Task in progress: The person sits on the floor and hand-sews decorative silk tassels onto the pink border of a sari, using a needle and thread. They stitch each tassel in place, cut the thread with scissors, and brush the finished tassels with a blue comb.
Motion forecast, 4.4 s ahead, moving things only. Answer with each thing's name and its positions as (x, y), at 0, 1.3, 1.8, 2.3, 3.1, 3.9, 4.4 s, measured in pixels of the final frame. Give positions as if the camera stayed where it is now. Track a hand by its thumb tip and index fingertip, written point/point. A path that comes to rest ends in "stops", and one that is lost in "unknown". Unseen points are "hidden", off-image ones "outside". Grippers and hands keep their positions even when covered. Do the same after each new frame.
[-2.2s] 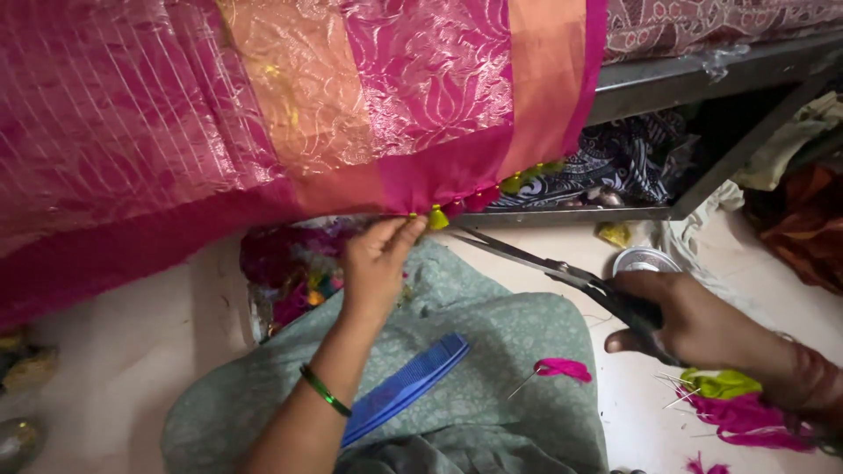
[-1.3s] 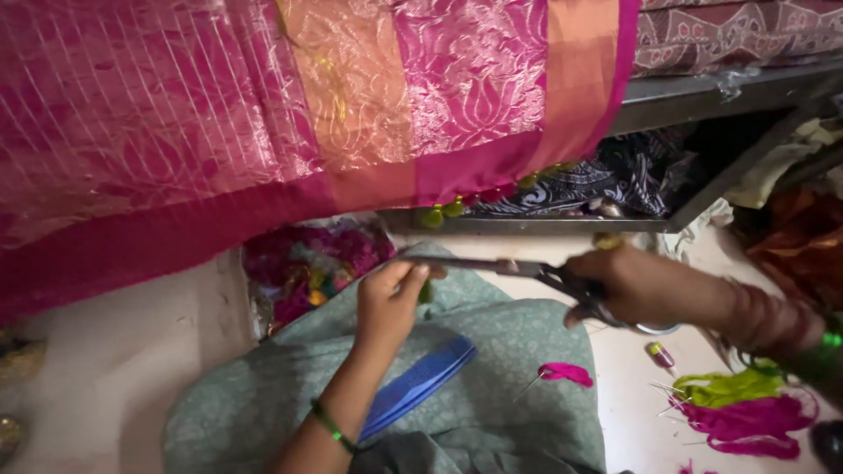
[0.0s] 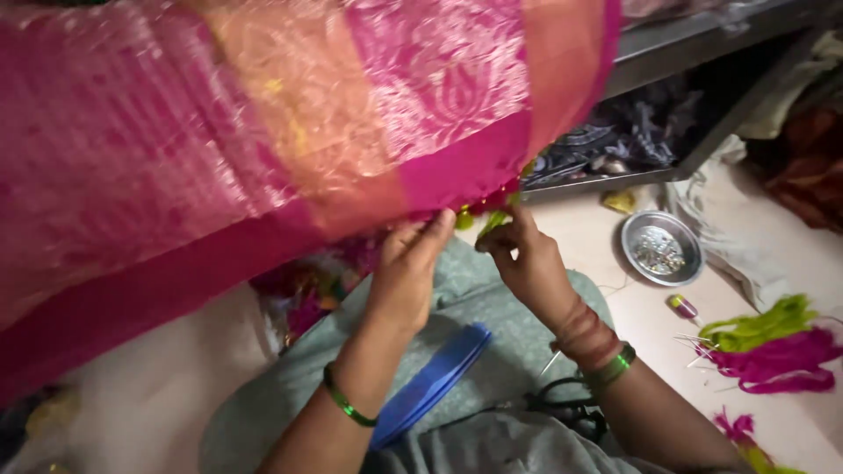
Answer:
green silk thread bundle with needle: (495, 224) (444, 273) (426, 285) (431, 280) (419, 266) (492, 166) (512, 285)
pink and orange silk sari: (283, 145) (270, 155) (268, 153) (249, 144) (255, 140) (255, 149) (259, 148)
left hand: (449, 218)/(458, 214) (418, 263)/(414, 245) (410, 249)/(414, 243) (417, 223)/(432, 231) (409, 236)/(418, 222) (403, 233)/(401, 203) (393, 262)/(401, 239)
right hand: (492, 241)/(490, 218) (468, 247)/(454, 250) (433, 258)/(428, 269) (442, 269)/(424, 262) (436, 243)/(435, 230) (668, 50)/(692, 30) (714, 255)/(685, 268)

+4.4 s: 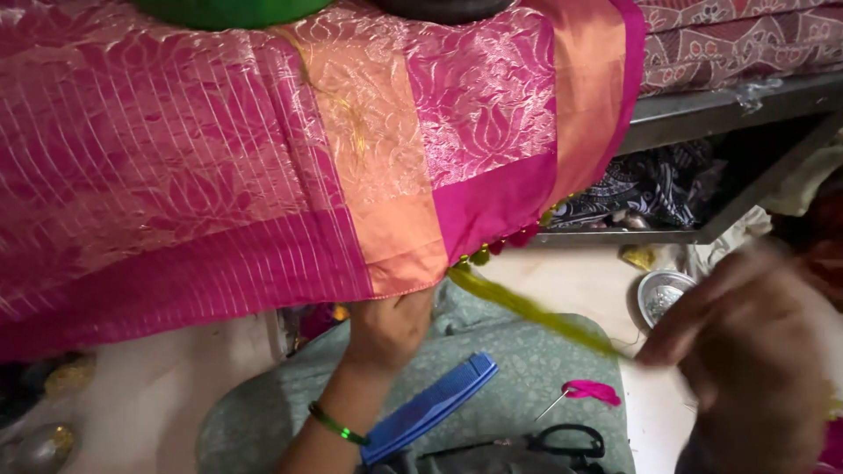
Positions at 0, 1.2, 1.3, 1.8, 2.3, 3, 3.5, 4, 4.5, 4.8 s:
blue comb: (429, 408) (429, 408) (433, 419) (540, 280) (542, 288) (493, 390) (448, 439) stops
green silk thread bundle with needle: (533, 311) (444, 296) (436, 303) (445, 308) (434, 287) (429, 312) (453, 325) (468, 290) (460, 304) (456, 312)
pink and orange silk sari: (314, 165) (321, 192) (324, 190) (324, 175) (323, 155) (317, 153) (327, 154) (320, 155) (316, 164) (315, 160)
thin gold thread strand: hidden hidden hidden hidden hidden hidden hidden (327, 73) (323, 47) (344, 31)
left hand: (421, 279)/(431, 258) (432, 261)/(436, 254) (433, 261)/(437, 251) (444, 259)/(453, 268) (441, 259)/(453, 269) (439, 254)/(450, 257) (452, 295)/(458, 291) (457, 276)/(466, 267) (454, 274)/(459, 266) (449, 270)/(455, 267)
right hand: (732, 297)/(703, 308) (470, 345)/(465, 343) (450, 438)/(429, 411) (526, 280)/(485, 260) (500, 298)/(484, 293) (496, 408)/(463, 399) (453, 261)/(447, 275) (481, 297)/(478, 303) (312, 33)/(329, 37) (340, 22)/(355, 16)

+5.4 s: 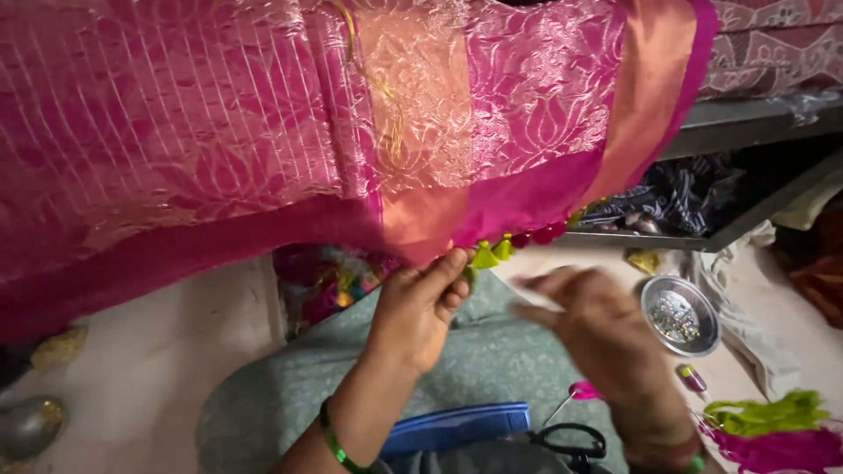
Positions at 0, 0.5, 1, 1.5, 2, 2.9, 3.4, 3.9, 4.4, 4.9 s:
green silk thread bundle with needle: (468, 278) (465, 293) (462, 309) (470, 298) (460, 316) (450, 306) (444, 302) (435, 281) (451, 304) (449, 296)
pink and orange silk sari: (349, 132) (350, 140) (342, 140) (345, 143) (344, 153) (348, 130) (339, 122) (371, 129) (338, 138) (355, 127)
left hand: (454, 254)/(462, 254) (473, 272)/(487, 272) (464, 262)/(479, 267) (464, 265)/(478, 270) (477, 285)/(472, 279) (435, 270)/(442, 257) (450, 264)/(457, 263) (467, 269)/(458, 271) (449, 271)/(456, 263) (463, 270)/(458, 265)
right hand: (587, 308)/(572, 310) (488, 330)/(466, 290) (519, 341)/(510, 301) (545, 336)/(533, 300) (504, 263)/(499, 255) (447, 245)/(446, 233) (482, 263)/(474, 247) (454, 248)/(424, 241) (479, 277)/(479, 263) (525, 272)/(489, 263)

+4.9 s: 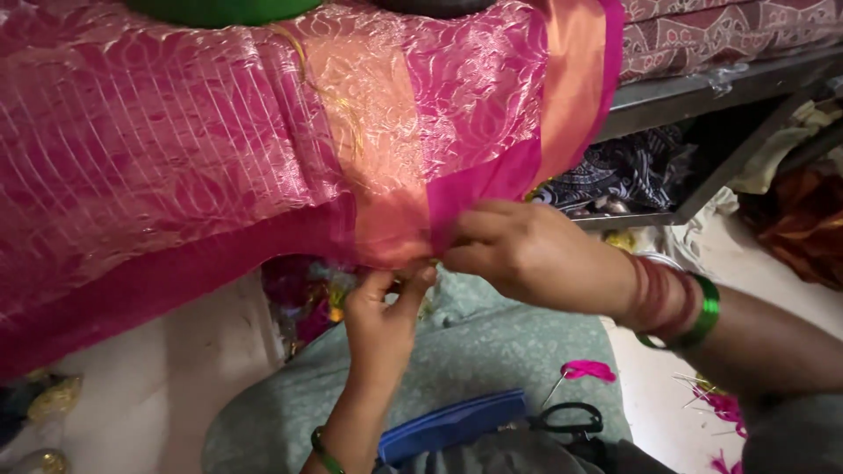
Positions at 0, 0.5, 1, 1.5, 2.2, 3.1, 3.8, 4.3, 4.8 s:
green silk thread bundle with needle: (419, 298) (410, 281) (428, 275) (447, 279) (441, 271) (440, 279) (440, 270) (434, 275) (434, 275)
left hand: (430, 272)/(426, 267) (433, 266)/(430, 264) (431, 266)/(419, 259) (429, 267)/(418, 258) (435, 273)/(430, 265) (428, 277)/(426, 278) (451, 291)/(446, 276) (458, 296)/(438, 301) (418, 272)/(420, 261)
right hand: (481, 266)/(445, 260) (440, 249)/(414, 235) (443, 250)/(440, 256) (440, 253)/(436, 258) (460, 269)/(454, 259) (455, 271)/(440, 255) (456, 275)/(452, 272) (469, 265)/(469, 251) (477, 263)/(466, 253)

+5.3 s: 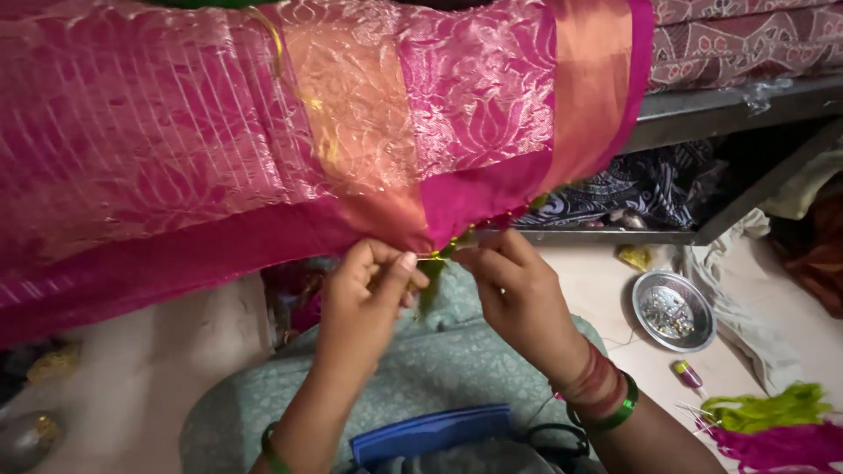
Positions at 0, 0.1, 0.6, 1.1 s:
green silk thread bundle with needle: (431, 283) (423, 279) (447, 310) (410, 292)
left hand: (413, 259)/(407, 269) (413, 252)/(417, 262) (434, 274)/(429, 271) (426, 281)/(417, 274)
right hand: (478, 269)/(458, 257) (462, 278)/(453, 267) (451, 270)/(443, 240) (448, 276)/(435, 261)

